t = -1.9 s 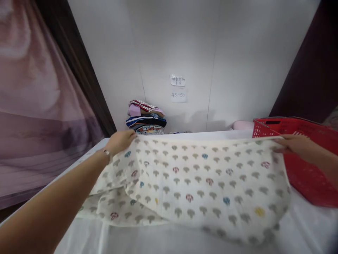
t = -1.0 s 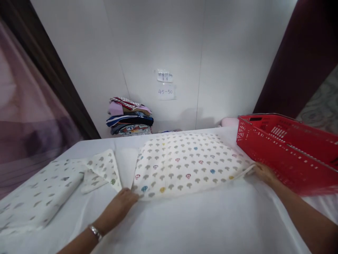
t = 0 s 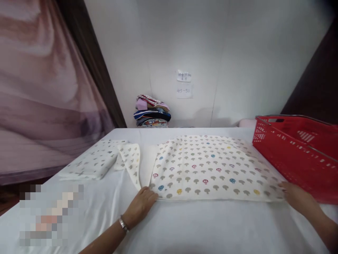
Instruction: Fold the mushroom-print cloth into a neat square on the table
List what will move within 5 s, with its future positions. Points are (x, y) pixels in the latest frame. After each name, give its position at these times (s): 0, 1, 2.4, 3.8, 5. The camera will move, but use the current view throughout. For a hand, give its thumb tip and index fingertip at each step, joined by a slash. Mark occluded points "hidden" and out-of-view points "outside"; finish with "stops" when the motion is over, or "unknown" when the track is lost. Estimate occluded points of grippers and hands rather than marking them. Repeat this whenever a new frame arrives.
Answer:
mushroom-print cloth: (201, 168) (197, 169) (196, 167) (183, 169) (183, 162)
left hand: (154, 197)/(158, 200) (139, 182)/(142, 184) (156, 149)/(156, 149) unknown
right hand: (272, 189)/(267, 184) (161, 197)/(161, 204) (158, 205)/(155, 207) (164, 214)/(164, 219) (127, 166)/(128, 166)

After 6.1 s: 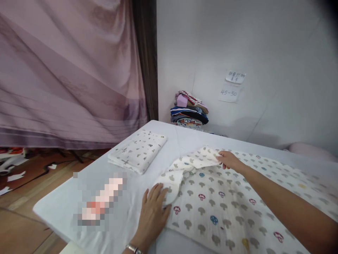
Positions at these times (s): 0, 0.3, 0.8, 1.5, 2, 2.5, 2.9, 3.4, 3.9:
mushroom-print cloth: (238, 201) (236, 198) (232, 196) (232, 198) (200, 169) (178, 177) (182, 178) (181, 182) (193, 160)
left hand: (165, 205)/(168, 190) (166, 205)/(167, 189) (165, 206)/(170, 191) (164, 200)/(170, 198) (119, 170)/(121, 170) (125, 177)/(127, 180) (124, 175)/(127, 184) (120, 176)/(125, 184) (119, 176)/(125, 185)
right hand: (217, 158)/(217, 158) (218, 146)/(221, 148) (219, 133)/(221, 134) (220, 129)/(221, 129) (195, 100)/(195, 98) (168, 118)/(168, 117) (153, 147)/(149, 143) (148, 147)/(146, 148) (140, 160)/(137, 158)

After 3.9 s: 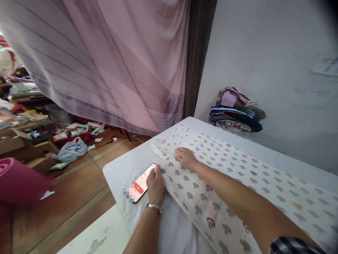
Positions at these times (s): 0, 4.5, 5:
mushroom-print cloth: (240, 176) (257, 194) (242, 185)

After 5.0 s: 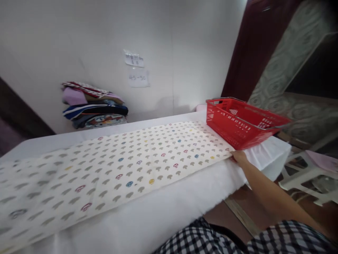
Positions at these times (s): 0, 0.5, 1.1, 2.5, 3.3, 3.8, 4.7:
mushroom-print cloth: (124, 164) (134, 162) (140, 164) (140, 162) (143, 158) (149, 157) (148, 161)
right hand: (228, 152)/(230, 154) (211, 160)/(209, 157) (170, 186)/(166, 187) (153, 196)/(150, 196) (156, 194)/(151, 197) (155, 191)/(149, 193) (160, 193)/(152, 197)

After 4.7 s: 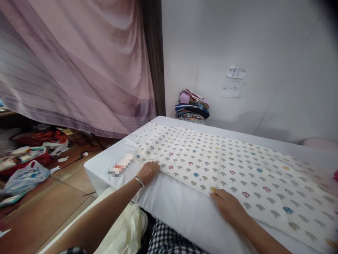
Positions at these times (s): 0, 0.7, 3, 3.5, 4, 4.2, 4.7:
mushroom-print cloth: (219, 164) (219, 162) (206, 163) (210, 165) (210, 153) (208, 154) (206, 156)
right hand: (219, 200)/(210, 196) (183, 173)/(178, 167) (195, 140)/(196, 137) (214, 143)/(216, 140) (215, 168)/(214, 160) (217, 180)/(215, 167) (205, 200)/(199, 188)

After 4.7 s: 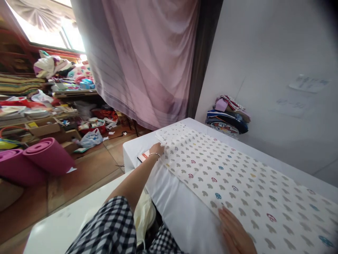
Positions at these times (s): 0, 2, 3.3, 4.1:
mushroom-print cloth: (238, 180) (277, 213) outside outside
left hand: (163, 147)/(161, 146) (216, 147)/(212, 148) (266, 248)/(275, 241) (264, 243)/outside
right hand: (224, 232)/(220, 215) (251, 203)/(242, 195) unknown

